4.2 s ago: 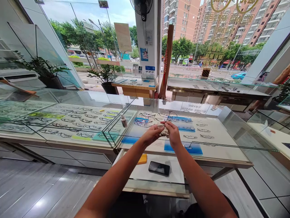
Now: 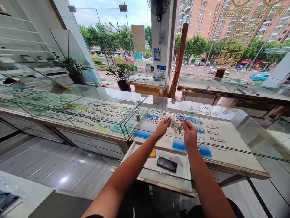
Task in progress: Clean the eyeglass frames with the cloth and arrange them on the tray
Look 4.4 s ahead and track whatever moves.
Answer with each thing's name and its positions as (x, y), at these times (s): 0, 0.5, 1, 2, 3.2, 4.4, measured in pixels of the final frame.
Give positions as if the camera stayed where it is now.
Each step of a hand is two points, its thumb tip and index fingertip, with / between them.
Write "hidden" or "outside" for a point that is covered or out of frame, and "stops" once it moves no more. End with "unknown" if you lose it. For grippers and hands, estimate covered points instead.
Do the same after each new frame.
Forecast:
thin dark-framed eyeglasses: (179, 122) (180, 123) (182, 123) (187, 124) (185, 109) (192, 114)
beige cleaning cloth: (175, 125) (126, 96) (135, 117) stops
left hand: (172, 119)/(174, 123) (128, 93)/(128, 94) (135, 121)/(135, 116) (190, 137)/(185, 118) (176, 116)/(161, 94) (188, 123)/(161, 106)
right hand: (183, 122)/(181, 121) (184, 122)/(182, 121) (184, 122)/(181, 120) (199, 127)/(195, 134) (203, 121)/(210, 108) (212, 126)/(226, 109)

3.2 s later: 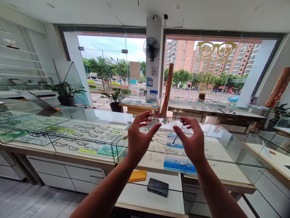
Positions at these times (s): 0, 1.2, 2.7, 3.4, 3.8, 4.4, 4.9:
thin dark-framed eyeglasses: (165, 120) (169, 122) (171, 120) (167, 132) (165, 148) (165, 153) (166, 162)
left hand: (160, 124)/(151, 112) (167, 128)/(151, 118) (167, 124)/(153, 116) (162, 139)/(151, 130) (161, 153)/(151, 146) (161, 160)/(152, 149) (163, 170)/(158, 152)
right hand: (175, 126)/(180, 119) (181, 129)/(188, 119) (182, 126)/(188, 119) (184, 137)/(184, 131) (182, 149)/(180, 145) (181, 154)/(177, 152) (171, 165)/(169, 164)

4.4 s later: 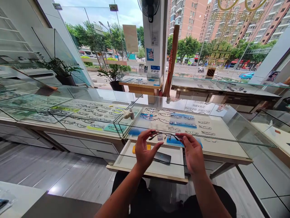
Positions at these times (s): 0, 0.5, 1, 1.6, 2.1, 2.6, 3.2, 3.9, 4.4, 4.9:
thin dark-framed eyeglasses: (166, 135) (167, 143) (168, 144) (165, 137) (171, 122) (174, 110) (172, 113) (168, 110) (167, 108) (160, 107)
left hand: (162, 141)/(151, 131) (164, 151)/(158, 134) (164, 150)/(161, 132) (168, 142)/(167, 144) (170, 122)/(169, 125) (170, 111)/(169, 112) (167, 114)/(169, 116) (167, 113)/(168, 114) (166, 111)/(167, 112) (159, 105)/(159, 106)
right hand: (184, 136)/(180, 134) (173, 147)/(171, 145) (170, 148)/(171, 150) (169, 144)/(167, 144) (159, 153)/(160, 145) (148, 146)/(145, 143) (154, 128)/(153, 131) (155, 126)/(157, 129) (154, 127)/(155, 130) (144, 142)/(144, 136)

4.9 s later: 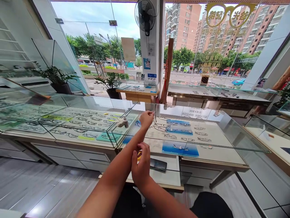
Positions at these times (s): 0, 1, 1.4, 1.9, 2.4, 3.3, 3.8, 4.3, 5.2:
thin dark-framed eyeglasses: (155, 115) (151, 123) (151, 124) (160, 136) (159, 138) (159, 139) (160, 140) (160, 142) (164, 142)
left hand: (154, 113)/(154, 114) (150, 121)/(150, 123) (151, 120)/(150, 123) (158, 138)/(157, 139) (158, 141)/(158, 143) (158, 142)/(157, 143) (151, 137)/(151, 139) (154, 140)/(154, 141) (158, 143)/(159, 144)
right hand: (137, 153)/(137, 147) (128, 181)/(128, 178) (128, 188)/(131, 191) (160, 140)/(160, 140) (161, 142)/(161, 144) (161, 143)/(161, 145) (168, 140)/(168, 144) (158, 147)/(158, 146) (167, 144)/(169, 135)

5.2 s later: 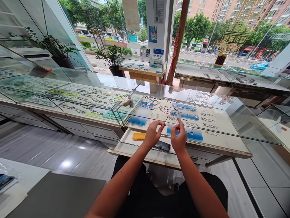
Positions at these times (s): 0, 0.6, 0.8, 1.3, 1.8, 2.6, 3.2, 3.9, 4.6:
thin dark-framed eyeglasses: (169, 125) (164, 127) (167, 127) (176, 134) (178, 133) (183, 125) (165, 110) (163, 113) (161, 116)
small spray bottle: (131, 102) (131, 102) (131, 102) (131, 102) (133, 101) (137, 99) (153, 109) (153, 113) (156, 115)
left hand: (164, 126)/(164, 127) (163, 129)/(161, 130) (165, 131)/(163, 131) (172, 133)/(176, 134) (143, 106)/(140, 101) (139, 100)/(138, 96) (154, 105)/(156, 113) (152, 104)/(155, 116) (156, 109)/(156, 119)
right hand: (173, 127)/(176, 118) (161, 132)/(160, 127) (162, 132)/(162, 127) (170, 134)/(167, 131) (175, 134)/(172, 131) (178, 129)/(176, 126) (166, 109)/(166, 108) (162, 114)/(161, 115) (160, 117)/(159, 118)

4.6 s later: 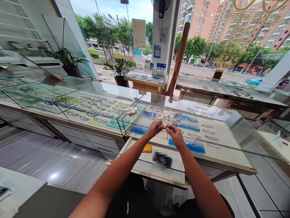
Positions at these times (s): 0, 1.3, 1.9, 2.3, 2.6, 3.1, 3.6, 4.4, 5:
thin dark-framed eyeglasses: (167, 127) (173, 125) (174, 124) (173, 125) (173, 125) (172, 125) (172, 124) (171, 121) (169, 126)
beige cleaning cloth: (132, 111) (132, 111) (132, 111) (132, 111) (132, 111) (132, 112) (128, 111) (164, 113) (169, 120)
small spray bottle: (161, 125) (163, 129) (148, 120) (142, 115) stops
left hand: (162, 120)/(161, 129) (165, 120)/(164, 131) (145, 109)/(150, 118) (140, 109)/(143, 116) (140, 108)/(144, 113) (128, 106)/(134, 106) (131, 111)/(131, 112) (164, 113)/(162, 110) (168, 121)/(167, 123)
right hand: (166, 128)/(165, 129) (175, 123)/(172, 123) (174, 123)/(173, 123) (174, 124)/(172, 124) (173, 124)/(171, 124) (174, 124)/(171, 124) (174, 123)/(171, 124) (174, 123)/(172, 124) (168, 127)/(167, 128)

